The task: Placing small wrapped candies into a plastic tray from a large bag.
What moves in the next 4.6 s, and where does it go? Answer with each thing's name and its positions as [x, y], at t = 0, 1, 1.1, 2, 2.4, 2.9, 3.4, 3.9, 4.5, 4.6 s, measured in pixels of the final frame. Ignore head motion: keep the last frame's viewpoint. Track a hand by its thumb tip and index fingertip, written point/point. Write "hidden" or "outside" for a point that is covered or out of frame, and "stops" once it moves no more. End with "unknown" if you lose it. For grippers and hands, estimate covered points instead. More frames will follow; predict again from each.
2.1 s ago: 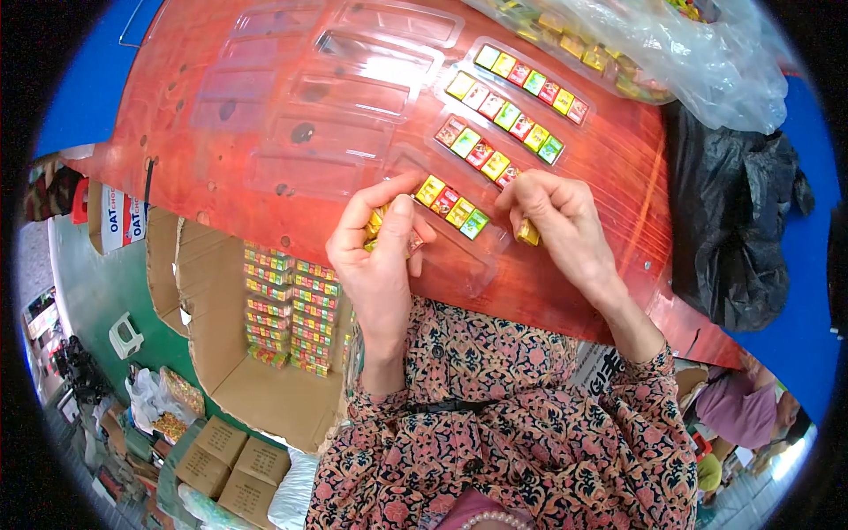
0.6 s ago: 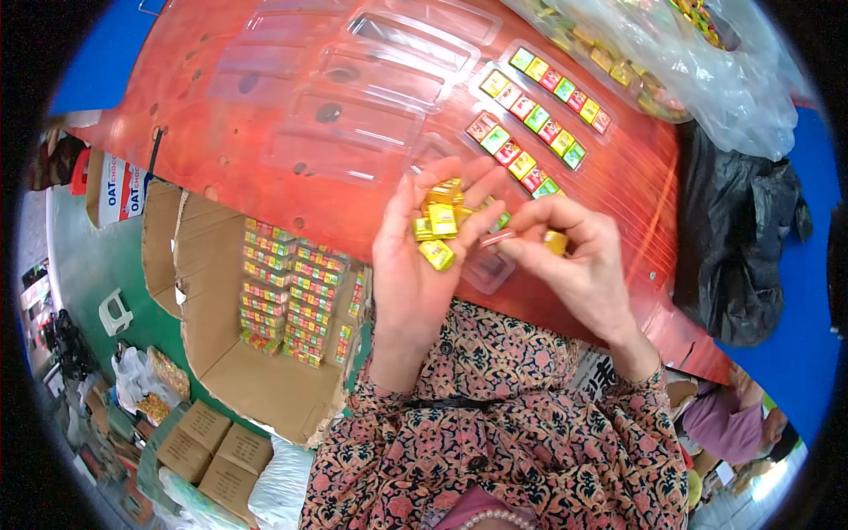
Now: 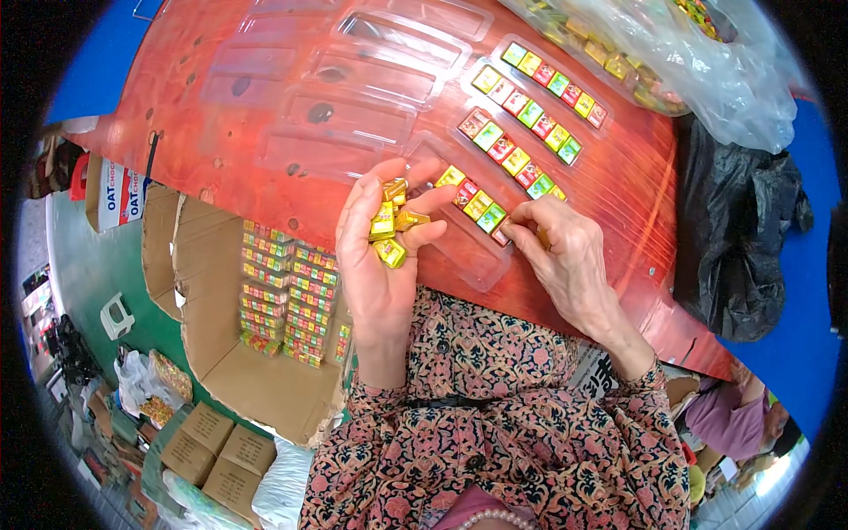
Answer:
handful of yellow wrapped candies: [391, 223] [454, 214] [453, 215] [422, 217] [421, 215] [375, 230] [404, 224] [498, 179] [459, 208] [457, 205]
yellow wrapped candy: [542, 236] [547, 215] [548, 213] hidden hidden hidden hidden hidden hidden hidden
red wrapped candy: hidden hidden hidden hidden hidden hidden hidden [579, 86] [469, 163] [467, 163]
left hand: [367, 186]/[399, 158] [425, 174]/[466, 151] [426, 177]/[466, 156] [406, 177]/[426, 171] [408, 174]/[429, 169] [353, 191]/[372, 182] [393, 178]/[417, 171] [473, 114]/[528, 103] [446, 141]/[484, 131] [440, 142]/[481, 131]
right hand: [516, 229]/[521, 220] [506, 209]/[497, 220] [509, 200]/[498, 206] outside outside outside outside [611, 83]/[598, 84] [584, 12]/[581, 4] outside

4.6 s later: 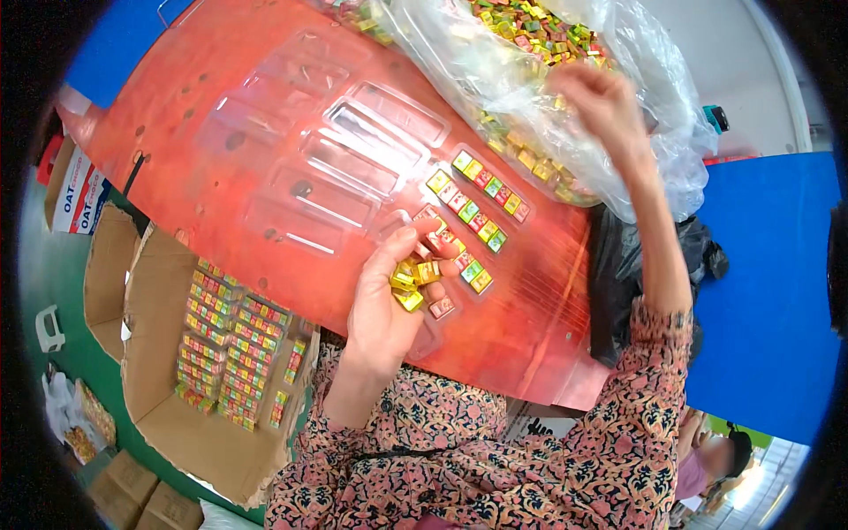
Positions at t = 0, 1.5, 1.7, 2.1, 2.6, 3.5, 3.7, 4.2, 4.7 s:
handful of yellow wrapped candies: [412, 281] [369, 286] [368, 286] [347, 289] [357, 291] [344, 294] stops
red wrapped candy: hidden [379, 233] [383, 237] [398, 227] [404, 245] stops
green wrapped candy: hidden [416, 223] [431, 211] [436, 213] [438, 209] [390, 231] stops
yellow wrapped candy: hidden hidden hidden hidden [446, 222] hidden hidden [466, 243] [462, 242]
red wrapped candy: [423, 249] [378, 258] [379, 257] [357, 255] [366, 259] [354, 261] stops
left hand: [405, 230]/[435, 225] [357, 240]/[385, 220] [361, 239]/[386, 221] [335, 244]/[358, 225] [342, 247]/[366, 231] [331, 251]/[353, 232] stops
right hand: [556, 92]/[556, 84] [383, 239]/[379, 235] [402, 227]/[394, 222] [415, 222]/[404, 212] [441, 173]/[410, 200] [401, 220]/[402, 210] [407, 222]/[410, 213] [430, 242]/[433, 231] [425, 258]/[419, 235]

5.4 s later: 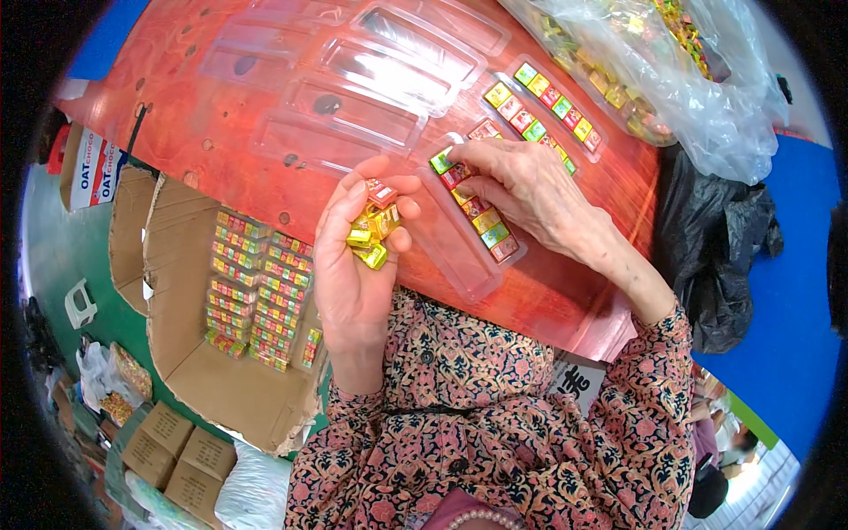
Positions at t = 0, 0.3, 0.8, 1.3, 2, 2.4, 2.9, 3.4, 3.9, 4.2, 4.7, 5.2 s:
handful of yellow wrapped candies: [372, 233] [372, 236] [389, 238] [424, 225] [465, 232] [461, 230] [460, 230] [459, 228] [407, 228] [336, 253] [360, 259] [382, 261]
yellow wrapped candy: [515, 172] [512, 171] [549, 220] hidden hidden hidden hidden hidden hidden [522, 224] [427, 211] [426, 207]
red wrapped candy: [382, 193] [380, 197] hidden hidden hidden hidden hidden hidden hidden [345, 219] [375, 221] hidden
left hand: [354, 187]/[379, 161] [352, 190]/[377, 163] [394, 195]/[402, 173] [459, 213]/[463, 197] [484, 226]/[485, 215] [481, 222]/[484, 212] [481, 223]/[483, 213] [483, 224]/[482, 216] [432, 195]/[439, 185] [315, 205]/[344, 192] [321, 215]/[373, 191] [345, 214]/[402, 190]
right hand: [472, 185]/[459, 155] [508, 153]/[487, 142] [518, 227]/[518, 212] [496, 247]/[497, 208] [496, 250]/[500, 224] [517, 231]/[516, 215] [502, 252]/[499, 223] [501, 254]/[506, 238] [522, 230]/[517, 217] [527, 227]/[515, 192] [439, 221]/[431, 201] [418, 238]/[398, 215]

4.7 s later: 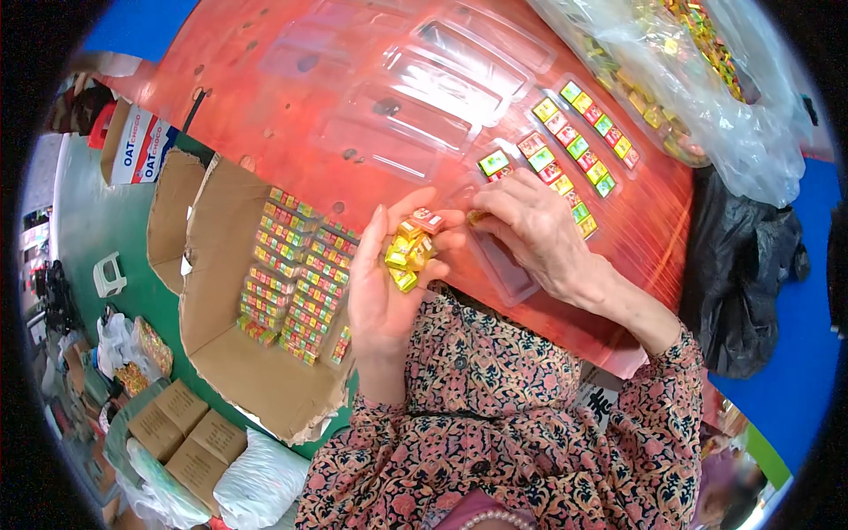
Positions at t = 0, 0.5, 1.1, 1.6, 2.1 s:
handful of yellow wrapped candies: [408, 254] [429, 258] [428, 272] [453, 262] hidden
red wrapped candy: [425, 220] hidden hidden [529, 235] [500, 266]
left hand: [375, 209]/[427, 191] [398, 209]/[454, 193] [440, 248]/[452, 225] [481, 252]/[477, 234] [483, 252]/[481, 241]
right hand: [487, 227]/[481, 206] [466, 239]/[449, 214] [522, 246]/[513, 219] [535, 248]/[533, 225] [521, 280]/[513, 265]

